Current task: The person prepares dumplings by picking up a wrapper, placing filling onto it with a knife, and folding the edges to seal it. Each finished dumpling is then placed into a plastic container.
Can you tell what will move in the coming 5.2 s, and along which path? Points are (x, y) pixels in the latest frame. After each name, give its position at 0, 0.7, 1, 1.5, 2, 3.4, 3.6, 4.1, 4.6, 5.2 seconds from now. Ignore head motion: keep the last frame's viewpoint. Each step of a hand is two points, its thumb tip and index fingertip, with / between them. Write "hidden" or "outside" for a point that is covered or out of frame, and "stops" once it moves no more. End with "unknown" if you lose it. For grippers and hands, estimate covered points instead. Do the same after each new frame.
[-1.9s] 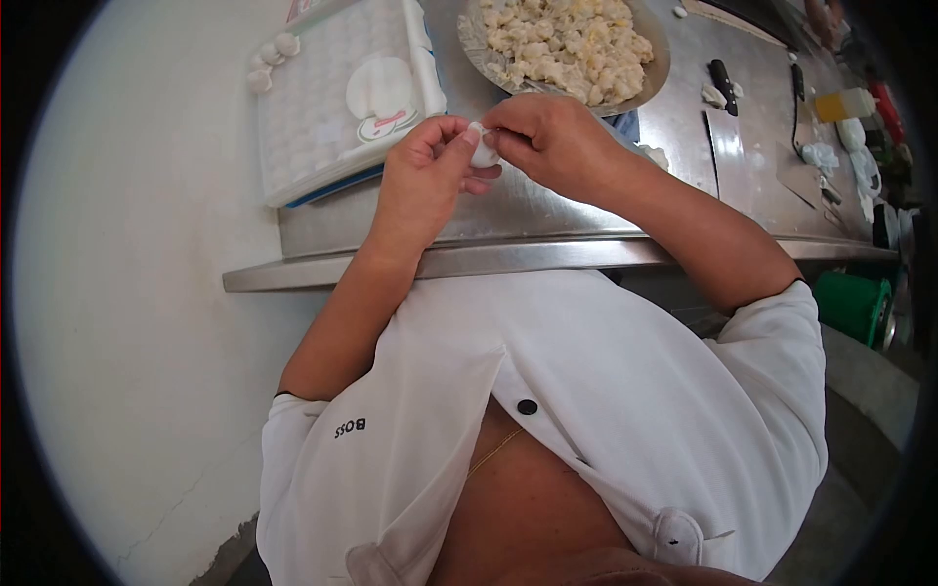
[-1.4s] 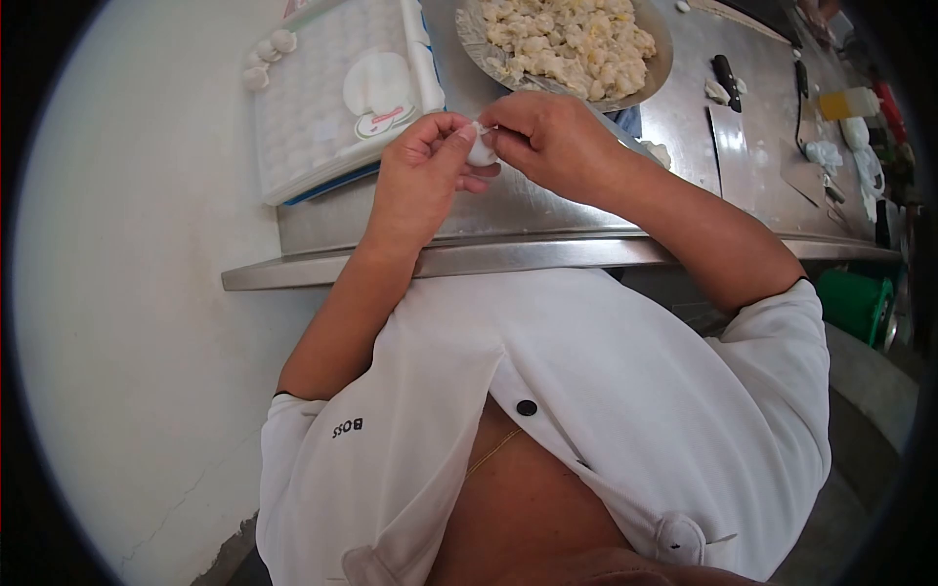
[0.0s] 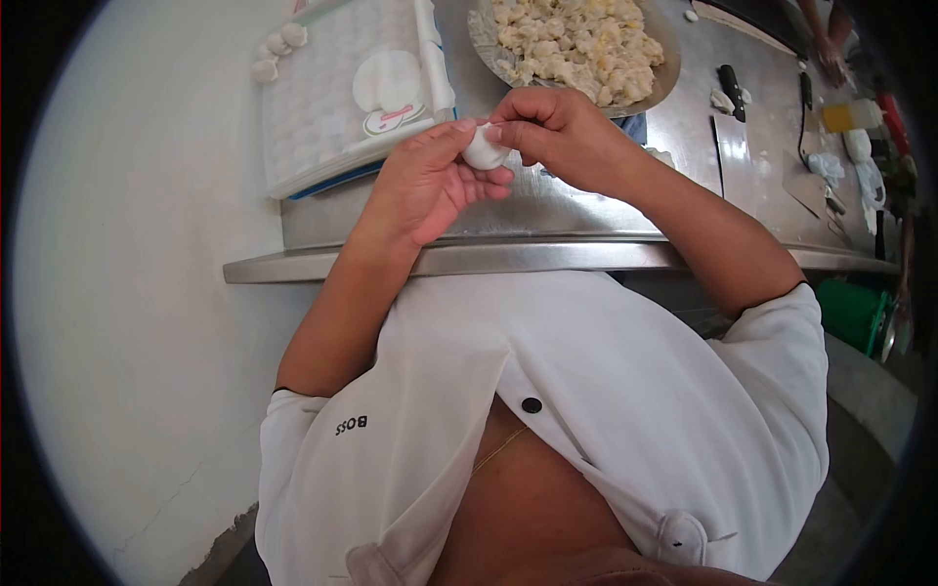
white pleated dumpling: (485, 148) (477, 109) (481, 126) (485, 126) (484, 125) (276, 58) (276, 60) (283, 52) (275, 62) (278, 61)
left hand: (460, 115)/(495, 125) (455, 112)/(459, 81) (455, 112)/(485, 113) (462, 110)/(481, 109) (463, 107)/(482, 111) (276, 203)/(271, 190) (275, 208)/(270, 192) (274, 207)/(263, 191) (275, 212)/(261, 199) (274, 205)/(269, 193)
right hand: (497, 130)/(495, 137) (499, 101)/(500, 113) (502, 114)/(504, 124) (505, 114)/(503, 128) (500, 116)/(498, 121) (269, 62)/(284, 59) (264, 62)/(280, 55) (273, 58)/(289, 48) (260, 62)/(276, 56) (371, 65)/(375, 54)

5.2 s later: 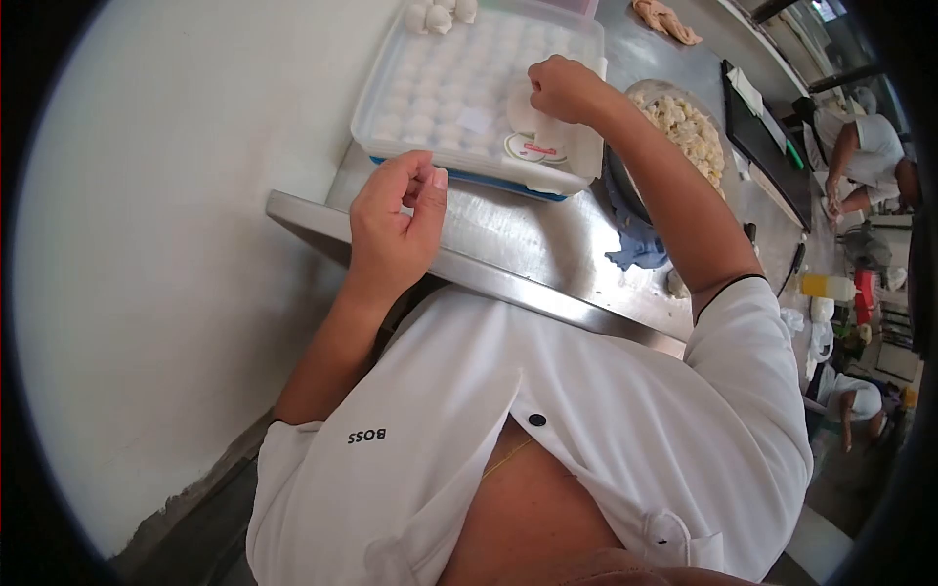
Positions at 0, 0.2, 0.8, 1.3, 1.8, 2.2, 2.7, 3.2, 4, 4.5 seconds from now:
white dumpling wrapper: (533, 110) (539, 107) (594, 240) (632, 236) (617, 234) (616, 224) (615, 215) (615, 213) (615, 202) (620, 209)
slim metal knife: hidden hidden (674, 214) (672, 221) (681, 229) (688, 222) (686, 233) (697, 219) (680, 230) (670, 234)
left hand: (440, 171)/(431, 153) (438, 171)/(429, 153) (611, 214)/(620, 218) (661, 227)/(652, 228) (652, 215)/(642, 218) (649, 196)/(637, 208) (641, 178)/(636, 192) (639, 174)/(634, 185) (633, 156)/(628, 166) (635, 156)/(638, 166)
right hand: (541, 93)/(542, 83) (541, 87)/(537, 80) (670, 246)/(656, 214) (683, 260)/(682, 235) (701, 251)/(689, 234) (705, 238)/(693, 220) (700, 255)/(689, 239) (721, 245)/(707, 231) (695, 249)/(689, 235) (693, 279)/(683, 259)

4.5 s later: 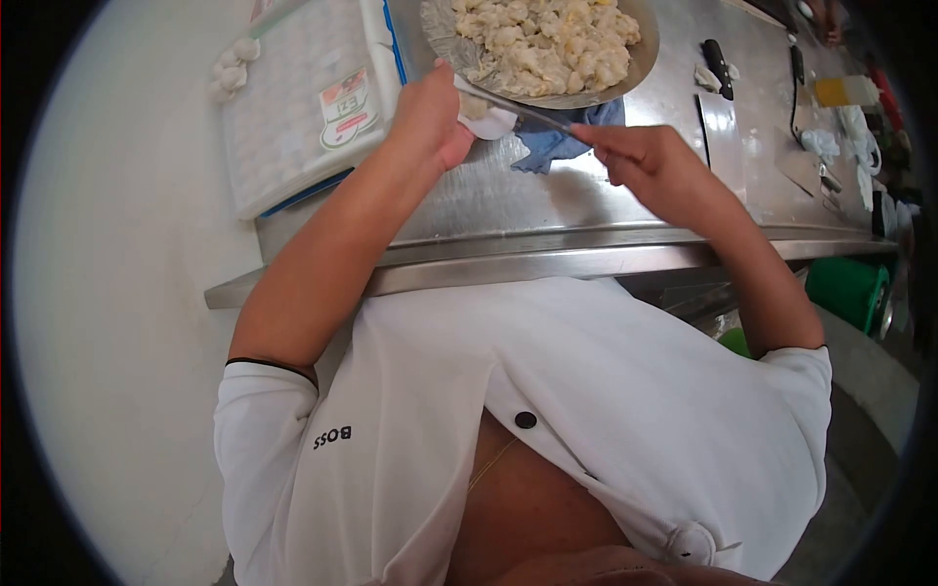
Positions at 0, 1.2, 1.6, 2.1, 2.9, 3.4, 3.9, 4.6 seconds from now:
white dumpling wrapper: (487, 114) (499, 122) (469, 105) (409, 119) (394, 113) (404, 137) (413, 156) (425, 156)
slim metal knife: (535, 114) (554, 132) (556, 120) (557, 102) hidden hidden hidden hidden
left hand: (445, 56)/(471, 59) (462, 65)/(492, 70) (429, 47)/(464, 53) (335, 71)/(391, 57) (328, 82)/(385, 67) (378, 120)/(402, 99) (408, 140)/(426, 128) (405, 140)/(431, 133)
right hand: (605, 154)/(581, 133) (613, 170)/(592, 147) (630, 166)/(609, 135) (588, 123)/(590, 111) (443, 131)/(446, 116) (448, 129)/(456, 133) (451, 137)/(458, 135) (461, 150)/(462, 139)

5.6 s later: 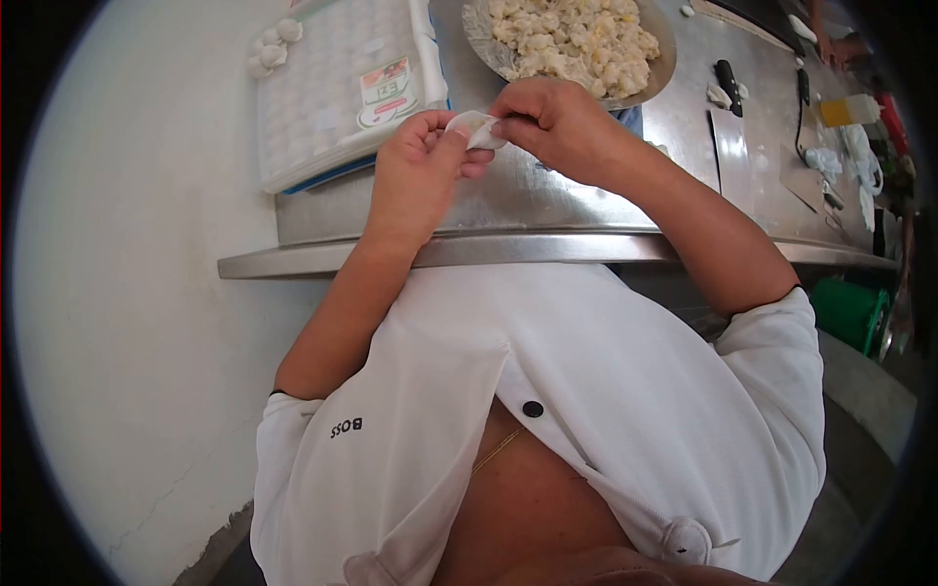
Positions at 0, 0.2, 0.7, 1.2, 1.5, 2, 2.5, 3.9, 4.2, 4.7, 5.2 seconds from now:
white dumpling wrapper: (476, 130) (487, 143) (486, 135) (485, 135) (487, 140) (479, 141) (476, 142) (475, 125) (467, 123) (399, 133) (295, 41)
left hand: (460, 117)/(475, 116) (474, 127)/(482, 131) (475, 130)/(479, 118) (471, 123)/(475, 119) (478, 132)/(480, 123) (449, 115)/(488, 119) (449, 113)/(482, 119) (444, 106)/(474, 109) (441, 104)/(469, 108) (350, 147)/(388, 141) (258, 194)/(252, 187)
right hand: (503, 128)/(503, 118) (503, 140)/(501, 127) (505, 132)/(509, 124) (504, 134)/(503, 123) (504, 129)/(502, 118) (496, 128)/(487, 123) (488, 122)/(487, 133) (494, 93)/(488, 113) (482, 106)/(483, 114) (408, 130)/(408, 106) (285, 47)/(298, 35)

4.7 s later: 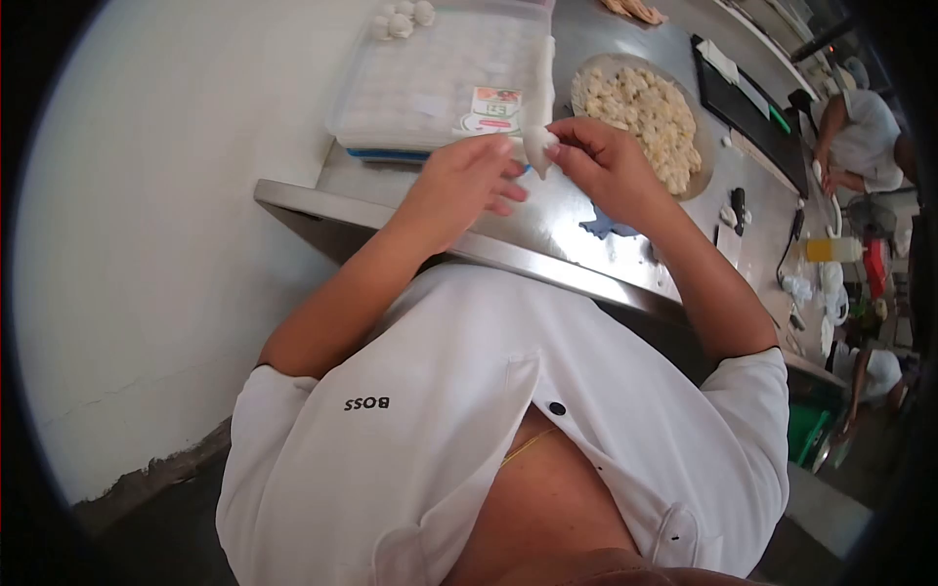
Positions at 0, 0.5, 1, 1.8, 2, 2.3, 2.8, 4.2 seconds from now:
white dumpling wrapper: (539, 148) (435, 25) (417, 22) stops
white dumpling wrapper: (501, 148) (501, 148) (501, 148) (501, 148) (517, 150) (511, 146) (524, 134) (596, 176)
left hand: (506, 137)/(521, 150) (367, 132)/(358, 123) (365, 132)/(361, 125) (512, 162)/(513, 132) (514, 150)/(511, 134) (509, 124)/(498, 117) (514, 87)/(548, 98) (580, 157)/(578, 162)
right hand: (550, 150)/(548, 132) (425, 25)/(436, 21) (415, 18)/(428, 20) (643, 201)/(652, 189) (653, 223)/(657, 203) (669, 209)/(657, 194) (666, 195)/(653, 181) (642, 169)/(632, 169)

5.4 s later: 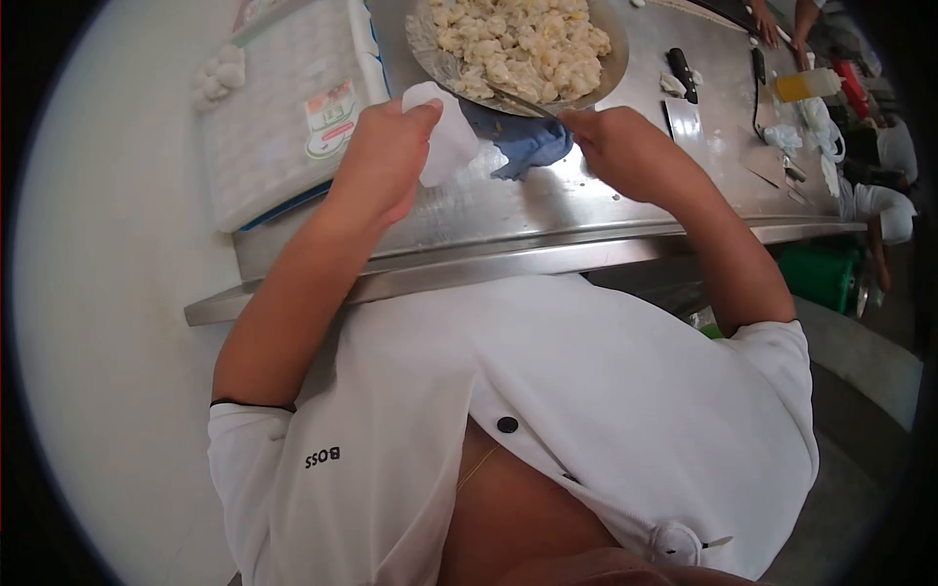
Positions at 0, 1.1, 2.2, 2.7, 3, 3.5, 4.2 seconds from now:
white dumpling wrapper: (443, 135) (470, 116) (393, 132) (339, 176) (357, 186) (364, 193) (384, 194)
slim metal knife: (536, 108) (525, 118) (511, 108) (511, 116) stops
left hand: (433, 92)/(447, 104) (435, 55)/(455, 63) (318, 82)/(381, 68) (280, 142)/(333, 113) (329, 166)/(353, 145) (355, 174)/(375, 160) (377, 173)/(393, 169)
right hand: (589, 133)/(571, 112) (568, 148)/(550, 126) (541, 130)/(539, 107) (385, 181)/(370, 165) (406, 174)/(405, 169) (401, 186)/(401, 177) (408, 188)/(407, 178)

